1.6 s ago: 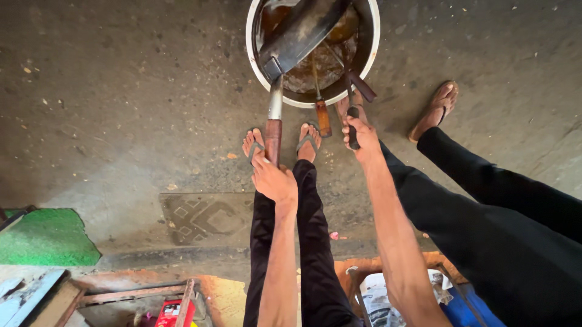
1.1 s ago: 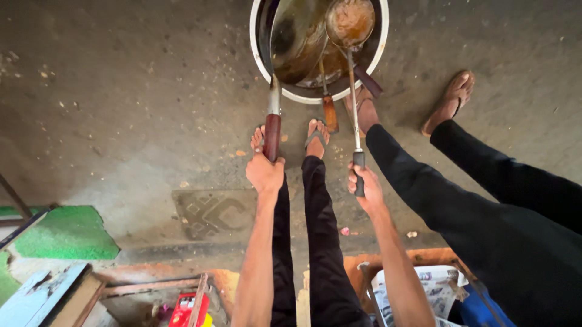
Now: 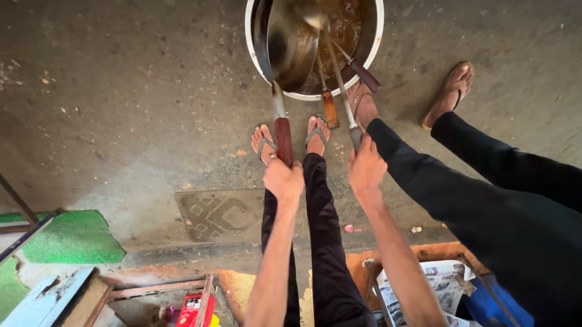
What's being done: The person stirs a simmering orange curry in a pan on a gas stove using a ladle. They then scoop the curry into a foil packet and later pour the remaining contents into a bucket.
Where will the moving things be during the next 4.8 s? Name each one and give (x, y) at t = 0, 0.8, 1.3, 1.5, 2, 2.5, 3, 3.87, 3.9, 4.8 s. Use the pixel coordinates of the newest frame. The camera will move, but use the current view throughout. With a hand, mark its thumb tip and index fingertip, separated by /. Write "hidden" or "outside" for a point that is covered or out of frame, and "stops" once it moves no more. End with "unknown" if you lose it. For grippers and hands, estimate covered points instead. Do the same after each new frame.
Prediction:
small frying pan with red-brown handle: (289, 45) (277, 57) (293, 60) (291, 61) (286, 63) (286, 69) (286, 71) (292, 74) (292, 74) (299, 75)
steel ladle with black handle: (336, 71) (332, 118) (337, 83) (344, 92) (334, 86) (318, 101) (292, 105) (305, 114) (305, 113) (352, 102)
left hand: (296, 162)/(278, 157) (303, 160)/(296, 166) (306, 161)/(301, 165) (302, 160)/(298, 163) (303, 160)/(300, 165) (299, 167)/(297, 170) (293, 173)/(288, 174) (291, 172)/(285, 172) (290, 172)/(285, 171) (295, 172)/(290, 170)
right hand: (351, 152)/(364, 137) (378, 201)/(380, 172) (392, 146)/(382, 119) (398, 158)/(389, 129) (386, 152)/(376, 122) (319, 155)/(321, 153) (315, 186)/(324, 155) (335, 191)/(341, 160) (338, 192)/(343, 161) (394, 175)/(390, 146)

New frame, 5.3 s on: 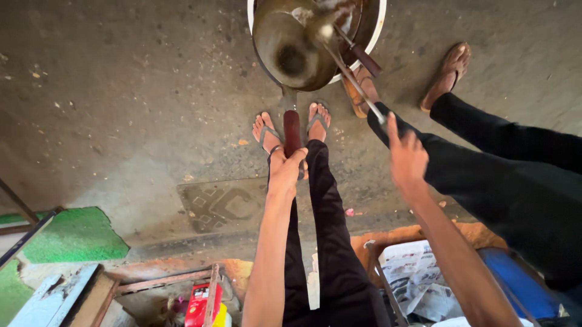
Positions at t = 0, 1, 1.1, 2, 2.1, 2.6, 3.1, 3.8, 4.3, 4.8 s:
small frying pan with red-brown handle: (294, 45) (283, 45) (284, 39) (292, 52) (291, 53) (310, 59) (287, 63) (265, 56) (311, 65) (310, 77)
steel ladle with black handle: (350, 76) (336, 75) (355, 60) (362, 78) (351, 87) (326, 124) (316, 80) (305, 117) (337, 129) (329, 149)
left hand: (305, 149)/(300, 148) (296, 153)/(291, 149) (296, 154)/(290, 150) (287, 146)/(267, 126) (277, 145)/(268, 128) (254, 158)/(260, 141) (264, 162)/(263, 145) (283, 162)/(264, 135) (274, 184)/(270, 157) (275, 206)/(261, 185)
right hand: (402, 145)/(393, 114) (332, 141)/(331, 136) (348, 133)/(347, 133) (380, 146)/(363, 135) (378, 167)/(359, 156) (364, 201)/(352, 188) (321, 145)/(320, 144) (326, 192)/(337, 170) (341, 195)/(348, 183) (335, 207)/(339, 192)

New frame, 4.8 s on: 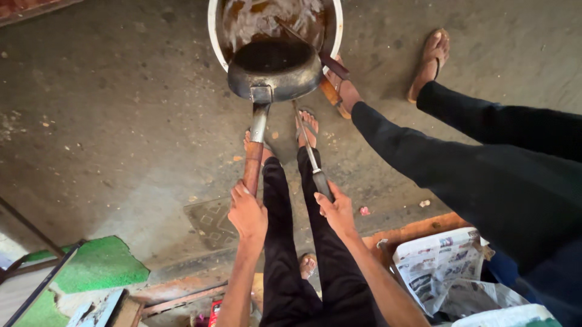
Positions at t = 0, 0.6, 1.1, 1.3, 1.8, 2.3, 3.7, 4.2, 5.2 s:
small frying pan with red-brown handle: (274, 71) (236, 100) (188, 179) (198, 217) (346, 225) (456, 243) outside outside outside
steel ladle with black handle: (305, 138) (283, 152) (282, 187) (283, 217) (332, 247) (398, 252) outside outside outside
left hand: (258, 200)/(241, 181) (267, 210)/(261, 210) (190, 288)/(196, 278) (188, 317)/(196, 308) (289, 291)/(289, 291) (386, 282)/(384, 283) (563, 134)/(558, 135) outside outside
right hand: (316, 194)/(321, 179) (301, 230)/(303, 218) (288, 260)/(275, 252) (287, 294)/(276, 284) outside/(319, 319) (377, 319)/(371, 307) outside outside outside

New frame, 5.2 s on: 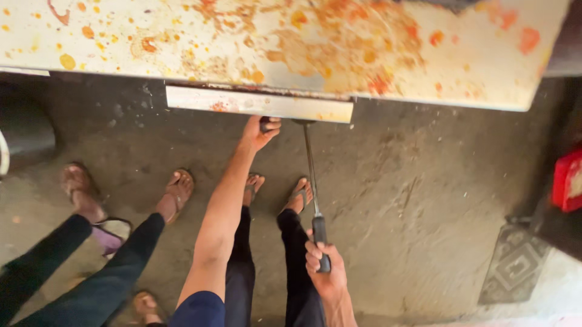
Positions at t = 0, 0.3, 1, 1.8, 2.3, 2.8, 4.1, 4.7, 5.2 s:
small frying pan with red-brown handle: (266, 122) hidden hidden (330, 84) hidden hidden hidden hidden hidden
steel ladle with black handle: (312, 173) (316, 168) (304, 167) (307, 172) (347, 252) (478, 238) outside outside outside
large dark wok with wooden handle: outside outside (152, 34) (136, 58) (200, 199) hidden outside outside outside
left hand: (269, 107)/(273, 109) (285, 80)/(287, 79) (205, 46)/(185, 65) (237, 117)/(238, 123) (267, 263)/(265, 277) unknown
right hand: (322, 245)/(312, 235) (338, 236)/(328, 226) (351, 252)/(336, 239) (365, 251)/(349, 238) (386, 302)/(368, 283) outside/(483, 317) (501, 141)/(428, 146) (466, 132)/(410, 139) outside/(579, 90)

